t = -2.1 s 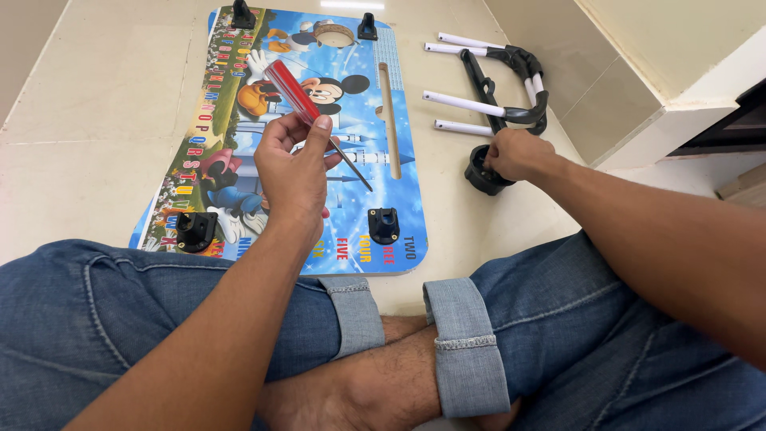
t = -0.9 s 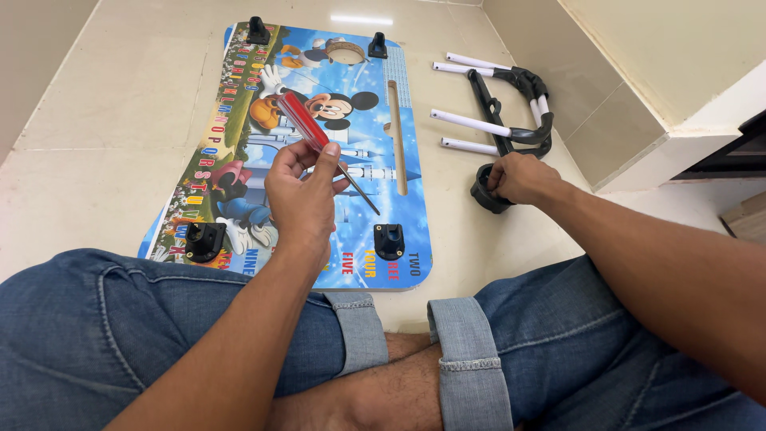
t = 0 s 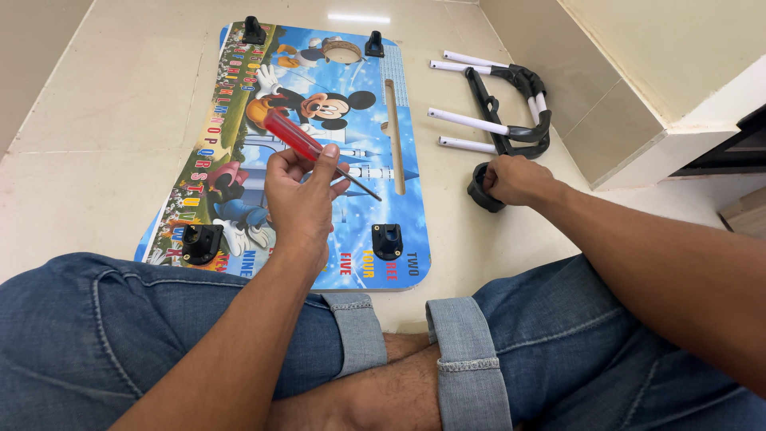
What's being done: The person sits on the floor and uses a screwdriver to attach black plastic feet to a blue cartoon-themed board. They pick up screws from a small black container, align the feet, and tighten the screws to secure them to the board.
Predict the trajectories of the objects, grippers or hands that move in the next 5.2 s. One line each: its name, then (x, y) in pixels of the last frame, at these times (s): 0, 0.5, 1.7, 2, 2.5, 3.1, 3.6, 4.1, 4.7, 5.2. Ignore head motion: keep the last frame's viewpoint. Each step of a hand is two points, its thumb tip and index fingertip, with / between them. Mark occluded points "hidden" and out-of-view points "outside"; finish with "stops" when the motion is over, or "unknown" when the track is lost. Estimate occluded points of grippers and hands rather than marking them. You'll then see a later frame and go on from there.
red-handled screwdriver: (318, 154) (316, 177) (296, 166) (308, 172) (331, 184) (334, 237) (327, 201) (344, 183) (390, 201) (388, 201)
left hand: (332, 148)/(313, 152) (303, 154)/(320, 172) (290, 187)/(252, 168) (313, 211)/(273, 178) (300, 175)/(277, 162) (332, 243)/(350, 213) (339, 214)/(337, 198) (353, 168)/(350, 176) (388, 181)/(381, 185) (383, 184)/(382, 181)
right hand: (494, 189)/(490, 190) (492, 180)/(496, 176) (474, 157)/(480, 158) (470, 157)/(471, 157) (467, 159)/(469, 159) (469, 159)/(469, 155) (472, 162)/(469, 155) (420, 147)/(412, 143) (394, 177)/(389, 179) (390, 178)/(387, 184)

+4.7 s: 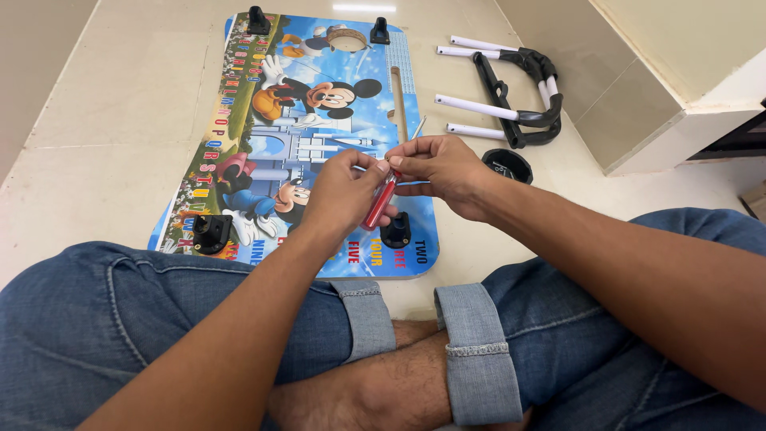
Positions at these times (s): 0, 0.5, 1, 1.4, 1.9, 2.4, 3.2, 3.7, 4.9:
red-handled screwdriver: (390, 183) (388, 183) (408, 170) (412, 202) (401, 190) (411, 158) (419, 112) (425, 126) (423, 125)
small metal screw: (390, 168) (385, 165) (358, 161) (355, 167) (360, 175) (364, 178) (367, 192) (367, 191) (383, 199)
left hand: (388, 163)/(380, 167) (382, 166)/(381, 163) (355, 164)/(351, 163) (353, 169)/(350, 169) (358, 176)/(357, 174) (358, 180)/(357, 182) (365, 198)/(360, 185) (363, 197)/(357, 177) (360, 192)/(370, 171)
right hand: (393, 159)/(389, 161) (389, 160)/(387, 167) (405, 153)/(399, 146) (400, 244)/(382, 219) (396, 232)/(382, 210) (410, 184)/(392, 135) (427, 97)/(443, 68) (441, 96)/(449, 85) (422, 100)/(439, 92)

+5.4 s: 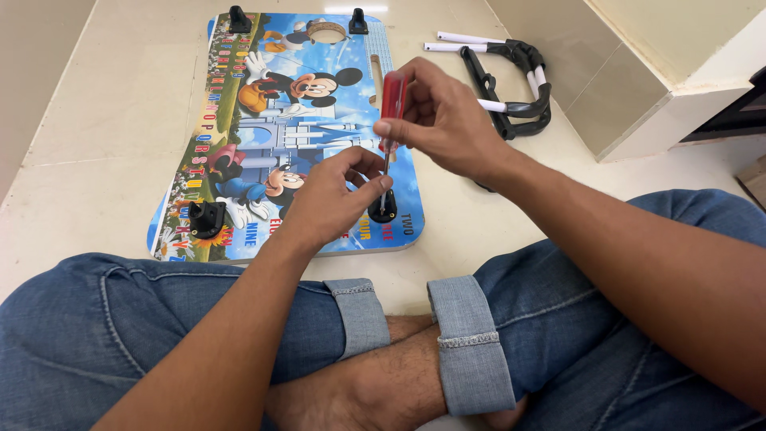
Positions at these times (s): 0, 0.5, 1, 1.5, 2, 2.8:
red-handled screwdriver: (389, 134) (383, 141) (381, 147) stops
left hand: (386, 182)/(379, 174) (383, 182)/(375, 176) (381, 187)/(374, 179) (389, 180)/(377, 158) (388, 166)/(388, 154) (387, 168)/(388, 161)
right hand: (379, 130)/(389, 96) (373, 145)/(384, 111) (373, 148)/(382, 121) (387, 106)/(361, 102) (394, 102)/(367, 101) (394, 102)/(368, 101)

